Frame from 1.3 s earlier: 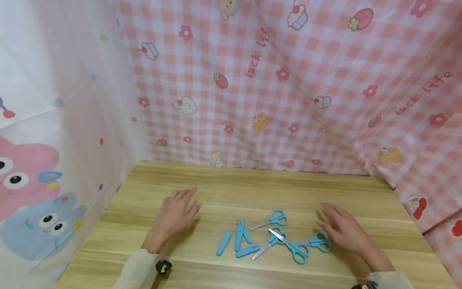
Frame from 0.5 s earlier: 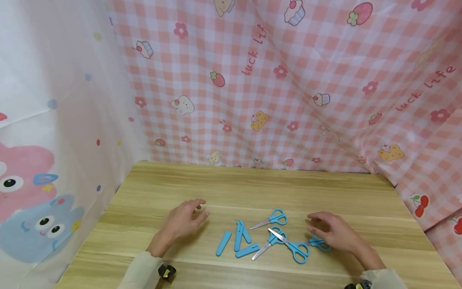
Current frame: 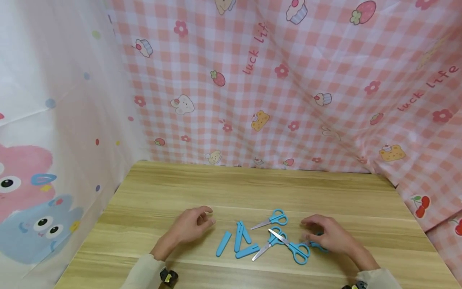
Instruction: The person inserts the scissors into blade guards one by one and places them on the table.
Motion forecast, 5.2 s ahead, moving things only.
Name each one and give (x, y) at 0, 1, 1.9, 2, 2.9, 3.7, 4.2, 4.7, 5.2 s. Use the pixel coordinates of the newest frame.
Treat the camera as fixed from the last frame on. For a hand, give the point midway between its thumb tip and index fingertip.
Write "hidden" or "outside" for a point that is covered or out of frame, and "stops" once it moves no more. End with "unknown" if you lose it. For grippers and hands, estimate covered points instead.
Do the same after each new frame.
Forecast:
blue-handled scissors: (292, 246) (292, 246) (291, 246) (291, 246) (291, 242) (294, 241) (294, 237) (297, 231) (298, 230)
blue plastic blade guard: (223, 244) (223, 244) (224, 244) (224, 245) (223, 241) (223, 240) (223, 241) (220, 238) (220, 235)
left hand: (214, 213) (224, 225) (229, 230) (229, 231) (226, 233) (226, 234) (226, 236) (223, 233) (225, 230)
right hand: (297, 226) (289, 237) (289, 241) (289, 241) (290, 240) (292, 241) (292, 234) (294, 229) (295, 228)

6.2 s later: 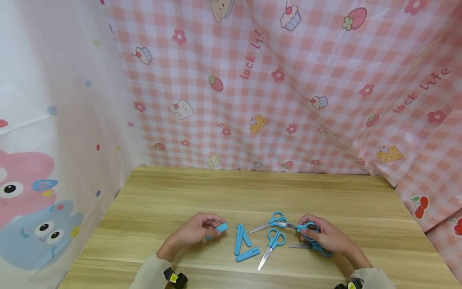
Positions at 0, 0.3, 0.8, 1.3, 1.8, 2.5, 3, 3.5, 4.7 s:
blue-handled scissors: (299, 228) (299, 227) (299, 225) (299, 223) (298, 222) (296, 222) (294, 222) (293, 222) (290, 220)
blue plastic blade guard: (218, 230) (218, 229) (219, 223) (221, 221) (226, 220) (228, 218) (232, 217) (234, 216) (242, 215)
left hand: (223, 225) (224, 223) (226, 220) (228, 217) (229, 217) (233, 214) (235, 214) (236, 211) (243, 210)
right hand: (296, 226) (296, 225) (297, 222) (296, 219) (295, 217) (292, 217) (289, 217) (289, 217) (285, 215)

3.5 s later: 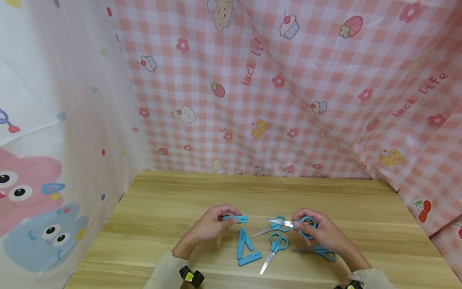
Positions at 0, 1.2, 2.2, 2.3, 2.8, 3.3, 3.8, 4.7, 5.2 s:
blue-handled scissors: (295, 225) (291, 223) (288, 225) (287, 225) (284, 225) (281, 225) (280, 225) (277, 225) (275, 224)
blue plastic blade guard: (236, 219) (244, 218) (248, 221) (248, 221) (248, 222) (249, 221) stops
left hand: (238, 215) (245, 214) (250, 217) (250, 217) (250, 217) stops
right hand: (291, 220) (287, 219) (284, 220) (283, 220) (280, 220) (277, 219) (275, 220) (273, 220) (271, 219)

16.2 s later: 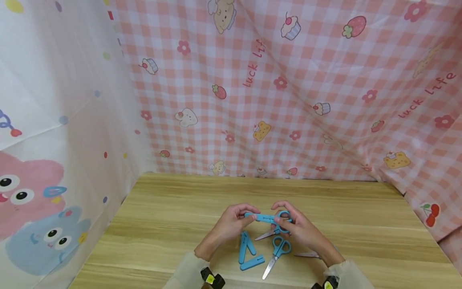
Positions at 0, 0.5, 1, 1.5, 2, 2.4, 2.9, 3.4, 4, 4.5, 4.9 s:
blue-handled scissors: (274, 220) (274, 217) (275, 212) (276, 208) stops
blue plastic blade guard: (259, 218) (259, 214) (259, 209) (261, 206) (263, 205) stops
left hand: (256, 213) (256, 209) (255, 204) (253, 201) (254, 200) (253, 200) (251, 199) (250, 199) stops
right hand: (271, 209) (271, 208) (271, 205) (275, 201) (278, 198) stops

